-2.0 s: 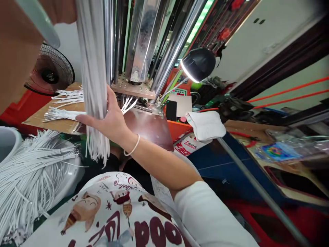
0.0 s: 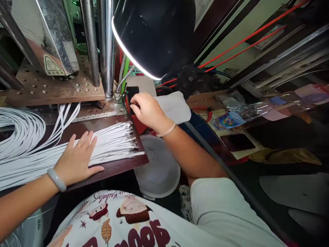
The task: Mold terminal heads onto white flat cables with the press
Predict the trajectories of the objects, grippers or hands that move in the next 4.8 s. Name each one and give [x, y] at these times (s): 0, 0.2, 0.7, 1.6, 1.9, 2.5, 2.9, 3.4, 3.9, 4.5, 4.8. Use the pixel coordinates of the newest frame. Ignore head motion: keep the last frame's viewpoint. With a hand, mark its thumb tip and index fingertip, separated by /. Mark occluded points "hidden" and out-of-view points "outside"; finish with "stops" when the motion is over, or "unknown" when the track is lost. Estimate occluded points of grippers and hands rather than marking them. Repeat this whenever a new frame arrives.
large bundle of white flat cables: [67, 156] [64, 150] [62, 150] [72, 153] [70, 156] [64, 159] stops
small bunch of white flat cables: hidden hidden hidden hidden [93, 130] [110, 122] [111, 119] [81, 131] [46, 122] [57, 120] [81, 138]
slotted metal jig bar: [95, 116] [95, 116] [95, 116] [95, 116] [95, 116] [95, 116] [95, 116] [95, 116] [90, 128] [88, 135] [93, 134]
left hand: [103, 158]/[95, 132] [102, 153]/[94, 128] [99, 155]/[91, 127] [88, 144]/[82, 143] [92, 139]/[80, 143] [110, 132]/[103, 133] [112, 129]/[101, 131] [88, 112]/[93, 102] [78, 100]/[80, 102] [87, 109]/[87, 107] [89, 120]/[90, 122]
right hand: [126, 111]/[125, 111] [104, 157]/[109, 145] [124, 141]/[133, 129] [111, 158]/[105, 147] [103, 162]/[103, 142] [105, 160]/[106, 145] [108, 159]/[108, 148] [107, 116]/[100, 114] [100, 128]/[96, 125] [89, 122]/[91, 125] [104, 126]/[104, 130]

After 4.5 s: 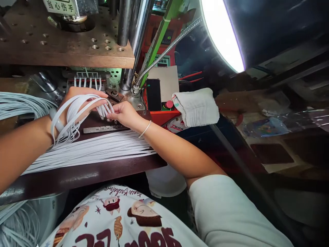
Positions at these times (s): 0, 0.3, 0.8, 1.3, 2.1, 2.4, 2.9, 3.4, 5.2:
small bunch of white flat cables: [75, 111] [97, 132] [104, 146] [106, 150] [111, 150] [109, 149] [110, 146] [110, 149] [111, 158]
slotted metal jig bar: [104, 129] [109, 128] [109, 129] [112, 128] [115, 126] [111, 127] [113, 126] [113, 126] [108, 131]
slotted metal jig bar: [87, 75] [87, 75] [87, 75] [87, 75] [87, 75] [87, 75] [87, 75] [87, 75] [85, 84]
left hand: [107, 101]/[106, 99] [108, 113]/[108, 116] [101, 121]/[107, 124] [104, 126]/[111, 130] [104, 125]/[112, 129] [95, 125]/[102, 126] [99, 121]/[102, 123] unknown
right hand: [105, 115]/[107, 119] [120, 120]/[120, 125] [115, 126]/[112, 129] [121, 123]/[119, 123] [120, 123]/[118, 128] [122, 124]/[117, 128] [130, 120]/[123, 122] [125, 125]/[118, 123] unknown

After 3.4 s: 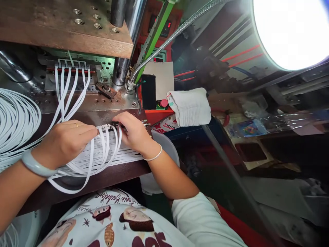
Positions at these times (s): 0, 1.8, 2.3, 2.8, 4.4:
small bunch of white flat cables: [68, 97] [68, 97] [86, 129] [58, 190] hidden
small bunch of white flat cables: [100, 154] [102, 165] [102, 165] hidden [72, 112]
slotted metal jig bar: [104, 128] [98, 133] [98, 133] hidden [73, 77]
slotted metal jig bar: [72, 64] [69, 76] [76, 100] [77, 118] [99, 104]

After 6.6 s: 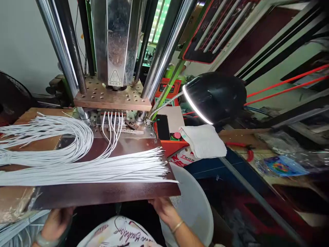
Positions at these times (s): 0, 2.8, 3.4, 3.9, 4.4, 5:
small bunch of white flat cables: hidden hidden [125, 155] [118, 140] stops
slotted metal jig bar: [134, 132] [134, 132] [134, 132] [134, 142] [131, 156] [131, 156]
left hand: [69, 200]/[69, 188] [78, 221]/[78, 214] [104, 178]/[107, 165] [140, 130]/[139, 130] [134, 136]/[131, 135] [136, 137]/[133, 134]
right hand: [157, 194]/[151, 194] [137, 156]/[133, 151] [151, 148]/[150, 149] [136, 143]/[133, 136] [130, 143]/[128, 136] [130, 139]/[129, 140]

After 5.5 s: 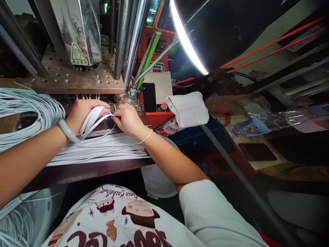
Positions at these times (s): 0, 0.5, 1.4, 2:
small bunch of white flat cables: [93, 119] [106, 132] [107, 148] [104, 143]
slotted metal jig bar: [102, 132] [106, 131] [114, 127] [113, 127]
right hand: [113, 118]/[112, 120] [122, 125]/[121, 129] [119, 128]/[113, 128] [126, 135]/[125, 134]

